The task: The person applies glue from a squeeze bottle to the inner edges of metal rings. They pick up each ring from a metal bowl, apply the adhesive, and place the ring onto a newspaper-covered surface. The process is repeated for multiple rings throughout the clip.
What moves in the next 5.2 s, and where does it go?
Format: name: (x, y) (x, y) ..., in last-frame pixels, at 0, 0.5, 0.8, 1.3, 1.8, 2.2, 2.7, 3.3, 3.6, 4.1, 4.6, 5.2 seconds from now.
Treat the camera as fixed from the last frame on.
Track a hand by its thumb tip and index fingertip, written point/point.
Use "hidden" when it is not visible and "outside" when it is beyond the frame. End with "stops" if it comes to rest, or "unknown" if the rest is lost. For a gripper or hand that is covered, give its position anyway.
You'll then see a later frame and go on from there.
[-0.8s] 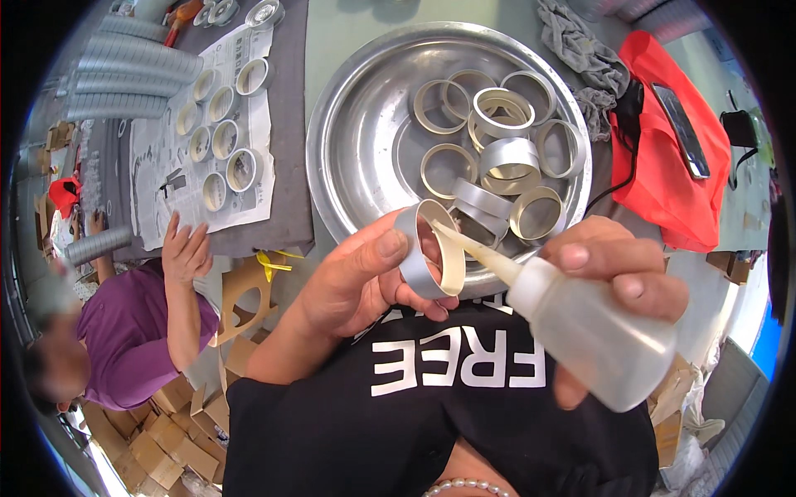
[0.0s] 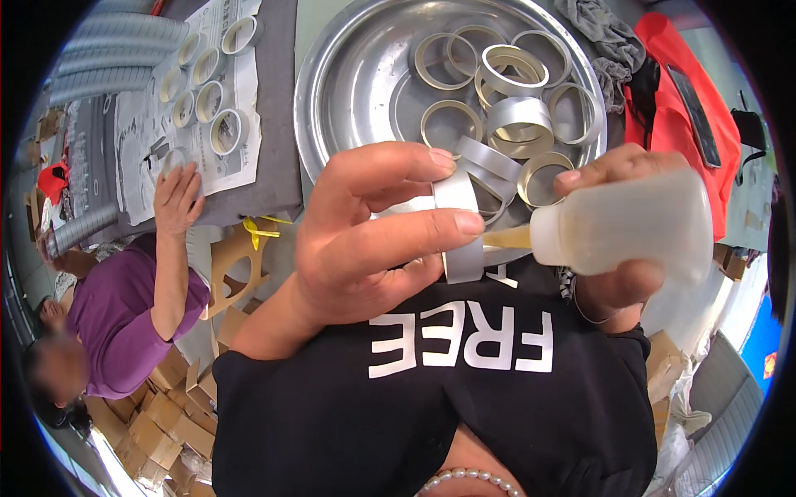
plastic glue squeeze bottle: (616, 226) (651, 137) (653, 145) (655, 152) (664, 158) (636, 311) (589, 312) (639, 219) (619, 135) (649, 141) (653, 148) (674, 186)
silver metal ring: (458, 227) (267, 166) (182, 133) stops
silver metal ring: (514, 71) (514, 71) (514, 71) (377, 119) (433, 139) (438, 190) (449, 198) (477, 224) (359, 214) (208, 132) stops
silver metal ring: (445, 61) (445, 61) (445, 61) (445, 61) (445, 61) (445, 61) (445, 61) (445, 61) (445, 61) (445, 61) (416, 115) (418, 170)
left hand: (443, 244)/(469, 222) (275, 180)/(242, 144) (396, 164)/(381, 95) (389, 162)/(384, 133) (422, 177)/(435, 107) (384, 166)/(447, 169) (450, 260)/(440, 143) (462, 236)/(490, 221) (387, 217)/(340, 135) (351, 111)/(350, 39) (415, 149)/(404, 73) (417, 213)/(417, 126)
right hand: (628, 314)/(613, 142) (694, 140)/(630, 99) (702, 151)/(635, 103) (705, 161)/(641, 111) (712, 172)/(646, 114) (582, 395)/(695, 252) (521, 367)/(636, 264) (682, 272)/(626, 159) (658, 128)/(591, 101) (692, 148)/(629, 107) (699, 155)/(633, 110) (730, 227)/(659, 124)

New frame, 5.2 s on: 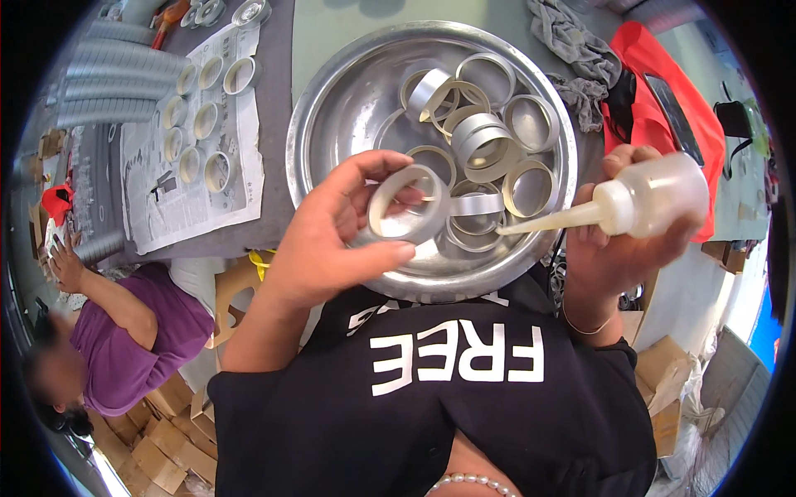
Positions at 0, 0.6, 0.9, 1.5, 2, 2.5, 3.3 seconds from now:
plastic glue squeeze bottle: (649, 196) (579, 328) (562, 323) (599, 227) (625, 159) (651, 183) (698, 208)
silver metal ring: (408, 205) (436, 243) (434, 239) (455, 256) (237, 178) (226, 177) (226, 177)
left hand: (408, 244)/(406, 164) (394, 219)/(452, 220) (433, 266)/(437, 190) (436, 274)/(455, 241) (244, 199)/(212, 171) (422, 208)/(428, 131) (573, 77)/(567, 67)
right hand: (708, 226)/(632, 139) (523, 390)/(626, 286) (509, 373)/(600, 284) (640, 259)/(583, 174) (665, 155)/(598, 123) (694, 190)/(627, 144) (719, 213)/(703, 190)

